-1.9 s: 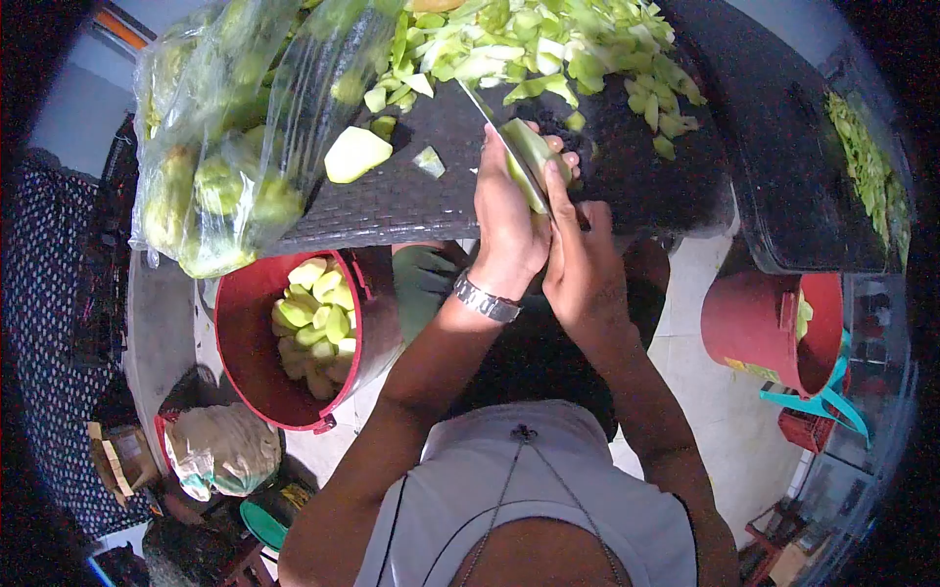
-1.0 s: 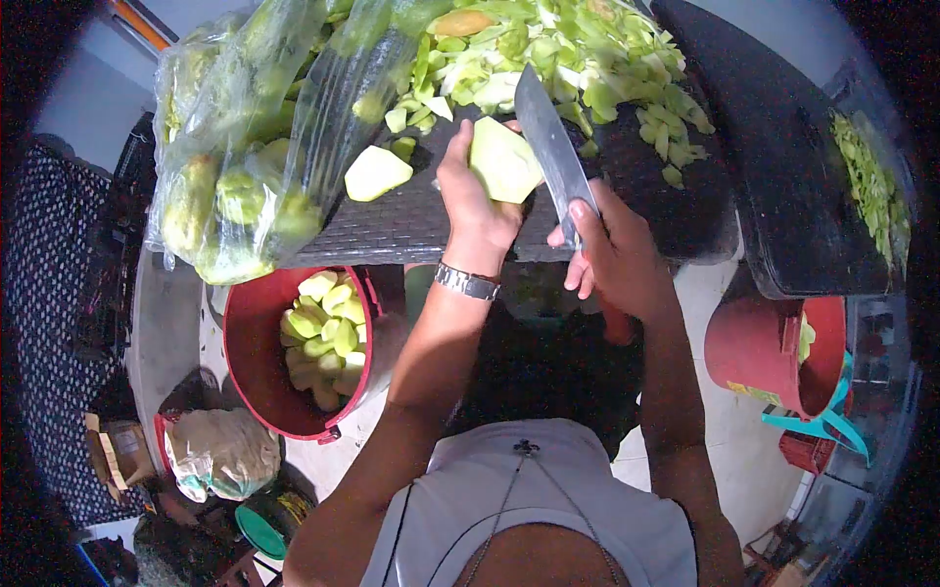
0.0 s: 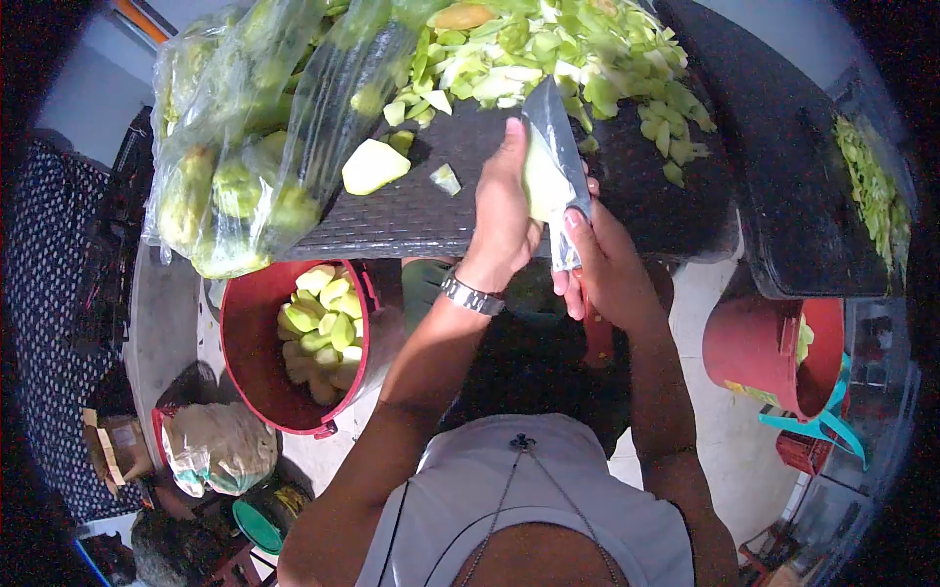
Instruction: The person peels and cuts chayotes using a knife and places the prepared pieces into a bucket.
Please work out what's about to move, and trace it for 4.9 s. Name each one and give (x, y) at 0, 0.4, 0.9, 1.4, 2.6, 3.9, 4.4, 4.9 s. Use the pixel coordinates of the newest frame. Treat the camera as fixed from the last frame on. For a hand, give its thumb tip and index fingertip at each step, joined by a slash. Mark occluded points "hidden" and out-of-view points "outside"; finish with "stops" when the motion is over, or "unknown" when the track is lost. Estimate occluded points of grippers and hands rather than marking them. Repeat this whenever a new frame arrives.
red-handled kitchen knife: (567, 205) (570, 201) (601, 133) (573, 224) (571, 205) (584, 153) (532, 178) (576, 151)
peeled chayote piece: (540, 173) (536, 163) (494, 154) (517, 165) (545, 183) (503, 150) (497, 152) (482, 140)
left hand: (505, 122)/(564, 145) (493, 115)/(537, 126) (461, 114)/(509, 120) (485, 124)/(521, 134) (519, 138)/(553, 162) (470, 115)/(503, 116) (459, 111)/(491, 108) (437, 111)/(472, 110)
right hand: (572, 211)/(556, 214) (578, 180)/(563, 228) (601, 145)/(607, 141) (581, 237)/(566, 244) (561, 211)/(558, 249) (577, 183)/(580, 181) (550, 217)/(558, 192) (583, 186)/(599, 167)

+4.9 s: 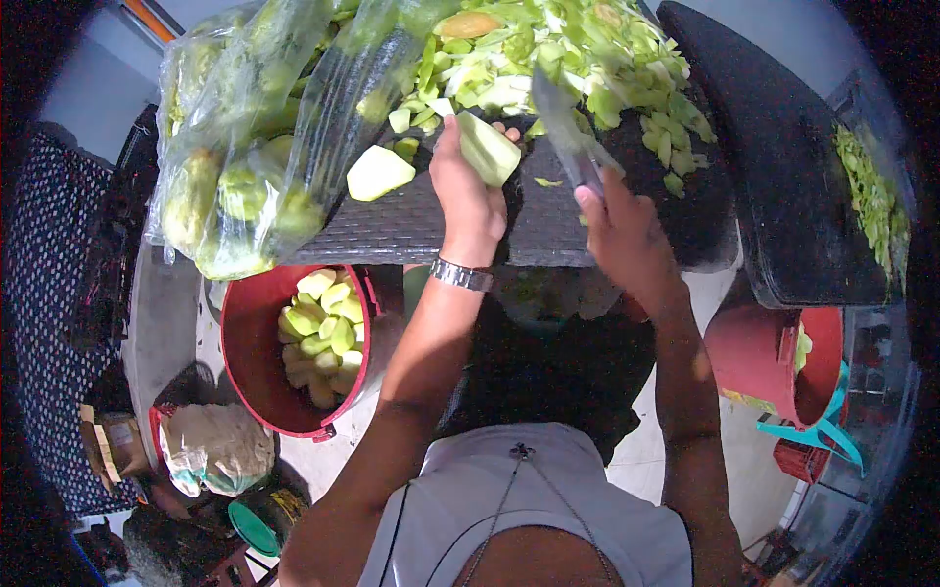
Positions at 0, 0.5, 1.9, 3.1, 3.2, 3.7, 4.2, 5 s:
red-handled kitchen knife: (579, 161) (629, 195) (736, 169) (509, 187) (504, 181) (590, 148) (618, 147) (567, 210)
peeled chayote piece: (379, 173) (379, 173) (419, 139) (522, 191) (516, 187) (468, 175) (484, 198) (485, 193)
left hand: (443, 120)/(477, 120) (313, 276)/(300, 261) (403, 94)/(422, 97) (481, 174)/(504, 158) (469, 170)/(492, 153) (432, 138)/(471, 145) (457, 150)/(500, 162) (447, 151)/(494, 151)
right hand: (585, 196)/(601, 178) (631, 218)/(623, 219) (715, 173)/(684, 141) (523, 227)/(545, 170) (514, 219)/(535, 164) (610, 135)/(562, 183) (631, 139)/(592, 193) (583, 241)/(579, 262)

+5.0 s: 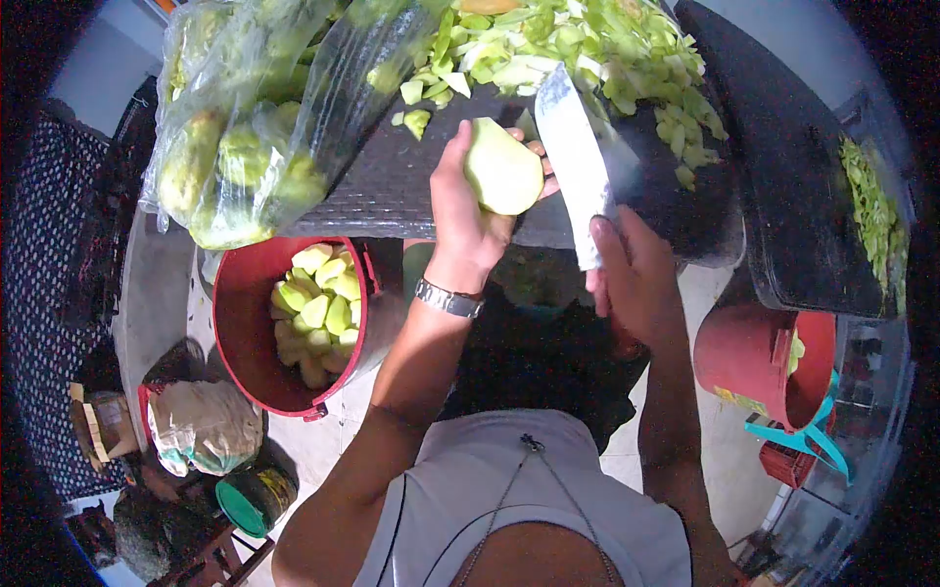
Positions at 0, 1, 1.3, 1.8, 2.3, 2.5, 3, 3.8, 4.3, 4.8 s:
red-handled kitchen knife: (585, 191) (579, 209) (577, 206) (565, 211) (532, 233) (524, 236) (531, 233) (527, 188) (598, 114) (602, 120)
peeled chayote piece: (502, 167) (539, 186) (549, 194) (539, 193) (530, 166) (530, 172) (529, 180) (535, 177) (463, 174) hidden
left hand: (465, 122)/(513, 126) (514, 141)/(563, 150) (516, 141)/(573, 153) (497, 144)/(544, 149) (475, 129)/(525, 127) (475, 136)/(524, 135) (476, 143)/(528, 145) (489, 148)/(534, 151) (424, 125)/(484, 137) (194, 204)/(194, 193)
right hand: (600, 223)/(593, 244) (584, 236)/(571, 245) (572, 241)/(563, 245) (574, 245)/(561, 236) (570, 284)/(563, 237) (556, 294)/(554, 243) (555, 285)/(571, 230) (555, 238)/(569, 182) (623, 113)/(604, 140) (621, 132)/(607, 145)

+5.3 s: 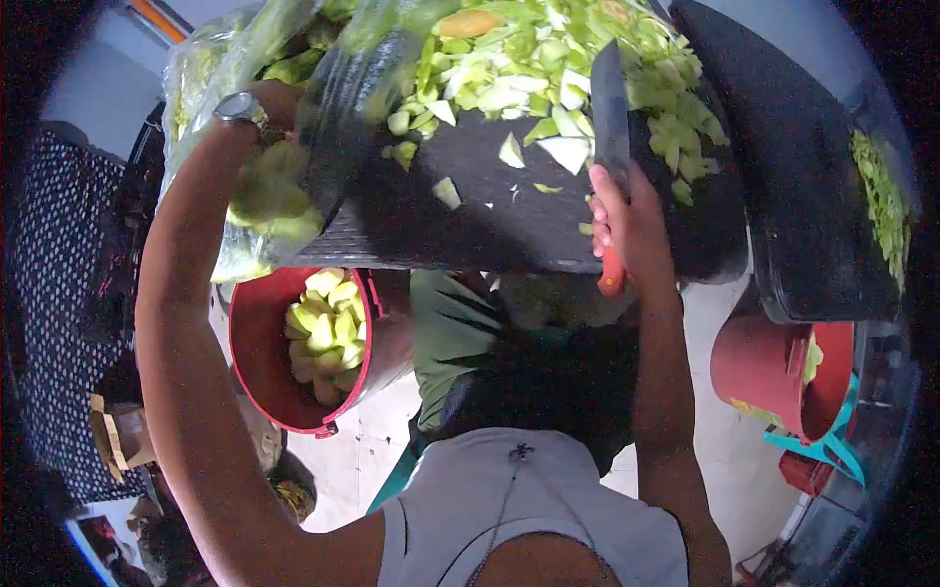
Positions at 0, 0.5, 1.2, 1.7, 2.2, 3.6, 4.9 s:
red-handled kitchen knife: (611, 147) (622, 152) (641, 162) (648, 134) (548, 177) (651, 144) (567, 155)
whole green chayote: hidden hidden (313, 31) (459, 131) (532, 166) (446, 125) (519, 165)
left hand: (289, 130)/(292, 116) (273, 122)/(267, 109) (272, 2)/outside (414, 112)/(483, 80) (545, 226)/(533, 156) (371, 85)/(477, 76) (536, 222)/(517, 155)
right hand: (594, 172)/(596, 178) (601, 178)/(604, 184) (631, 172)/(615, 180) (624, 173)/(634, 164) (578, 229)/(633, 202) (676, 174)/(645, 220) (587, 187)/(632, 157)

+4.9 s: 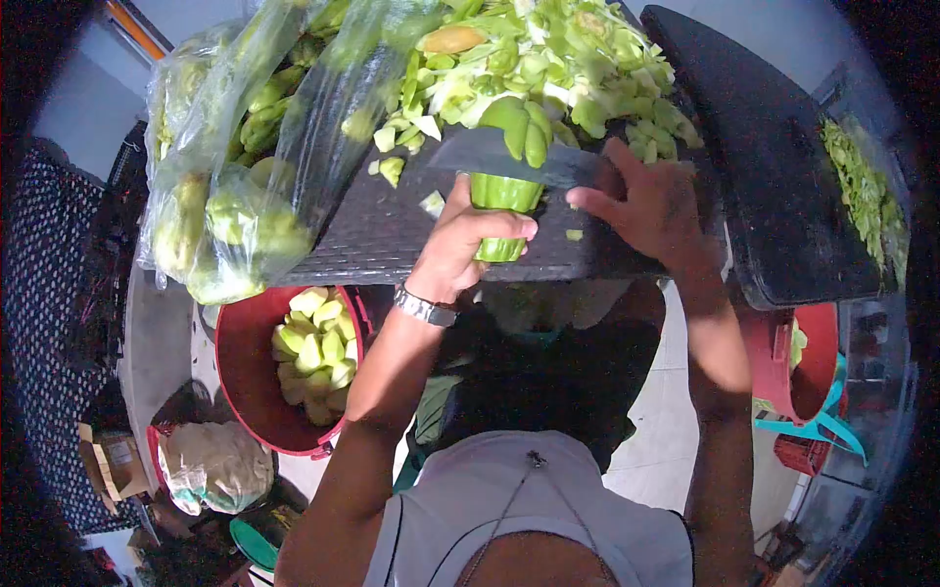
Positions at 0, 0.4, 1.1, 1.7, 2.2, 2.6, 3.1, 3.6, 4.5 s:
red-handled kitchen knife: (555, 164) (598, 102) (591, 131) (552, 181) (534, 275) (523, 284) (610, 138) (616, 164) (589, 118)
whole green chayote: (510, 176) (489, 174) (494, 191) (509, 196) (517, 199) (523, 199) (469, 141) (494, 172) (516, 186)
left hand: (530, 230)/(506, 166) (511, 233)/(507, 176) (506, 259)/(483, 151) (513, 245)/(501, 163) (528, 236)/(489, 154) (540, 250)/(498, 152) (485, 196)/(453, 126) (498, 246)/(497, 154) (533, 262)/(501, 157)
right hand: (576, 194)/(616, 164) (630, 160)/(621, 137) (624, 150)/(641, 158) (601, 224)/(642, 185) (588, 316)/(635, 217) (587, 310)/(616, 217) (640, 178)/(641, 175) (636, 199)/(645, 208) (602, 174)/(617, 156)

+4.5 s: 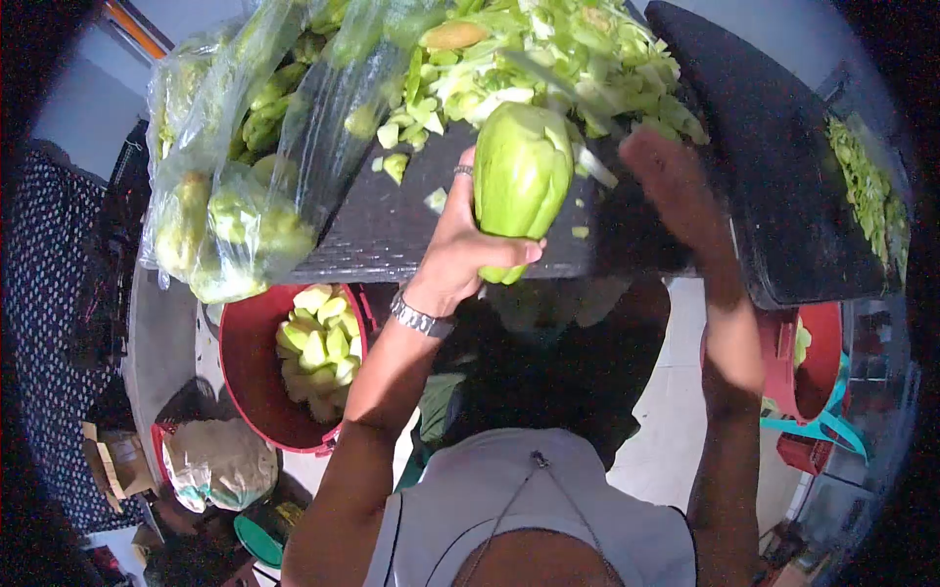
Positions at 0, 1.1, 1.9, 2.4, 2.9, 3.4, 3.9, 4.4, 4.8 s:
red-handled kitchen knife: (595, 114) (613, 136) (618, 159) (563, 201) (531, 250) (531, 246) (525, 211) (526, 205) (570, 138)
whole green chayote: (521, 183) (460, 173) (453, 118) (516, 149) (527, 179) (533, 179) (525, 178) (533, 172) (514, 185)
left hand: (538, 261)/(505, 153) (403, 164)/(484, 151) (421, 105)/(479, 104) (473, 117)/(521, 113) (499, 148)/(535, 141) (505, 164)/(543, 141) (483, 164)/(515, 148) (483, 162)/(524, 151) (477, 157)/(524, 146)
right hand: (607, 171)/(623, 153) (636, 184)/(619, 216) (641, 216)/(625, 248) (576, 254)/(616, 246) (548, 284)/(604, 249) (557, 278)/(604, 233) (558, 244)/(584, 217) (561, 225)/(592, 197) (585, 175)/(610, 160)

